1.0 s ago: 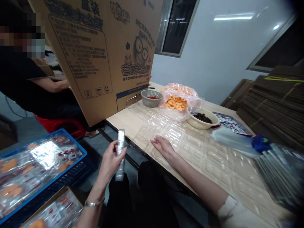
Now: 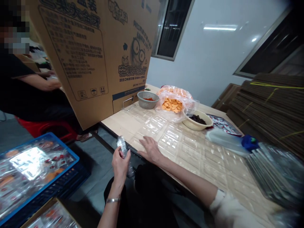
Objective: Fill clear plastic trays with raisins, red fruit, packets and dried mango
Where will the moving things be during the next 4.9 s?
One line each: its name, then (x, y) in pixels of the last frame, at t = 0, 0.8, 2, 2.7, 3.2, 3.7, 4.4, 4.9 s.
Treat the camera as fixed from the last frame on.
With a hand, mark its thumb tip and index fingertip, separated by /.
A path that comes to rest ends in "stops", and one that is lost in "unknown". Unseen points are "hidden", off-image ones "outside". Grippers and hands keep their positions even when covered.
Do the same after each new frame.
stack of clear plastic trays: (125, 155) (131, 167) (130, 172) (132, 173) (136, 173) (144, 166) (142, 164) (138, 160)
clear plastic tray: (142, 136) (149, 148) stops
left hand: (130, 150)/(122, 146) (138, 160)/(131, 150) (136, 164)/(129, 152) (138, 163)/(131, 152) (141, 162)/(134, 151) (143, 155)/(139, 145) (145, 154)/(137, 144) (136, 150)/(130, 143)
right hand: (139, 151)/(140, 141) (136, 152)/(135, 153) (134, 153)/(131, 157) (136, 152)/(130, 157) (142, 158)/(135, 158) (150, 161)/(144, 154) (142, 159)/(139, 151) (143, 155)/(141, 150)

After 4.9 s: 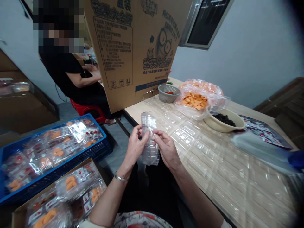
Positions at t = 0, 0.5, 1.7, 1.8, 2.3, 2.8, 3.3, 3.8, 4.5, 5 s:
stack of clear plastic trays: (150, 139) (152, 139) (146, 133) (139, 133) (121, 138) (123, 136) (123, 136) (133, 142) (129, 140) (120, 139)
clear plastic tray: hidden hidden (162, 127) (164, 121) (140, 110) (139, 110) stops
left hand: (149, 131)/(145, 126) (151, 132)/(148, 126) (144, 125)/(140, 121) (137, 126)/(132, 122) (121, 132)/(116, 130) (123, 129)/(118, 128) (126, 132)/(122, 128) (140, 139)/(133, 131) (132, 133)/(128, 128) (123, 133)/(118, 129)
right hand: (154, 135)/(152, 132) (153, 136)/(151, 136) (170, 131)/(170, 136) (174, 127)/(172, 131) (141, 112)/(143, 114) unknown

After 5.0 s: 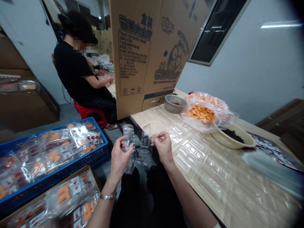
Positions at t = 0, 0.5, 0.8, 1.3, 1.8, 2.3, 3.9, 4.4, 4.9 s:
stack of clear plastic trays: (129, 149) (125, 146) (131, 153) (135, 137) (136, 137) (129, 148) hidden (260, 206) hidden
clear plastic tray: (145, 147) (147, 137) (150, 133) (148, 133) (149, 133) (146, 130) (145, 130) hidden hidden
left hand: (133, 143)/(127, 138) (124, 144)/(121, 140) (126, 148)/(126, 144) (134, 138)/(134, 132) (135, 134)/(134, 130) (125, 139)/(123, 135) unknown
right hand: (152, 136)/(158, 135) (161, 128)/(163, 125) (164, 128)/(165, 126) (160, 129)/(161, 124) (156, 136)/(154, 128) (153, 135)/(153, 130) (134, 139)/(140, 130) (214, 213)/(215, 197) unknown

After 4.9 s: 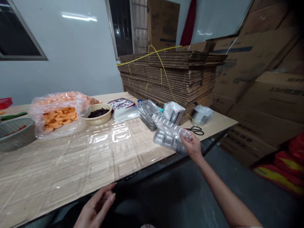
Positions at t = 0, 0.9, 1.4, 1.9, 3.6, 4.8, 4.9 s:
stack of clear plastic trays: (171, 128) (172, 140) (170, 137) stops
handful of raisins: hidden hidden hidden hidden (102, 117) (90, 117) (90, 118)
left hand: (113, 197)/(115, 185) (135, 179)/(136, 176) (112, 187)/(119, 183) (81, 188)/(89, 180) (57, 161)/(68, 162) (86, 119)/(87, 114) (86, 120)/(87, 115)
right hand: (179, 135)/(178, 130) (186, 145)/(172, 139) (126, 124)/(129, 128) (118, 127)/(114, 127) (101, 120)/(101, 116) (90, 117)/(88, 111) (92, 117)/(90, 112)

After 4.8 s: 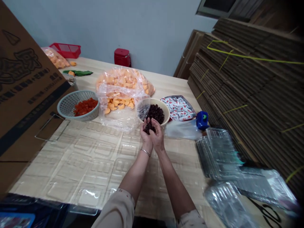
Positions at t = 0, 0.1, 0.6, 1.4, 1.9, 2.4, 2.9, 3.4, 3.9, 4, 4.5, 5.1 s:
handful of raisins: (149, 127) (149, 129) (153, 142) (169, 151) (172, 148) (159, 153) (161, 156) (162, 154) (166, 152) (165, 151) (162, 151) (157, 154)
single dark raisin: hidden hidden (176, 145) (195, 144) (192, 145) stops
single dark raisin: hidden hidden hidden hidden hidden (175, 151) (174, 150) (189, 145) stops
left hand: (143, 123)/(146, 119) (143, 125)/(146, 120) (148, 137)/(151, 135) (166, 144)/(169, 142) (168, 142)/(172, 139) (156, 148)/(159, 145) (159, 150)/(162, 147) (159, 148)/(163, 145) (163, 146)/(168, 143) (163, 146)/(167, 143) (161, 146)/(163, 143) (155, 149)/(157, 145)
right hand: (151, 131)/(151, 120) (153, 132)/(153, 123) (177, 146)/(176, 144) (194, 147)/(190, 144) (186, 151)/(184, 150) (178, 152)/(177, 153) (177, 151)/(174, 149) (190, 146)/(187, 146) (172, 154)/(169, 153) (171, 155)/(168, 153) (177, 147)/(177, 145) (174, 144)/(175, 145)

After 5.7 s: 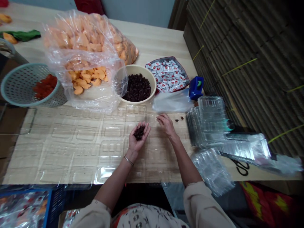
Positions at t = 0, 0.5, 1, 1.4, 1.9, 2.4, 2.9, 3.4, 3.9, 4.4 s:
handful of raisins: (139, 133) (139, 135) (129, 136) (125, 137) (125, 139) (126, 133) (124, 133) (118, 134) (115, 138) (108, 141)
single dark raisin: hidden hidden (140, 120) (139, 121) (140, 114) (137, 114) (137, 114) hidden hidden hidden
single dark raisin: hidden hidden hidden hidden hidden hidden (134, 119) (136, 111) (134, 110) hidden
single dark raisin: hidden hidden hidden hidden hidden hidden (135, 123) (142, 122) (134, 114) (129, 113)
left hand: (137, 127)/(139, 124) (138, 129)/(140, 122) (127, 131)/(129, 125) (123, 132)/(125, 125) (123, 133)/(125, 126) (123, 128)/(126, 121) (121, 128)/(124, 120) (116, 130)/(118, 122) (113, 133)/(116, 125) (104, 136)/(107, 128)
right hand: (158, 120)/(156, 119) (146, 132)/(142, 131) (143, 121)/(142, 121) (141, 122)/(140, 123) (143, 114)/(141, 115) (131, 131)/(126, 130) (135, 121)/(137, 119) (142, 115)/(140, 118) (137, 115)/(135, 116) (129, 113)/(128, 115)

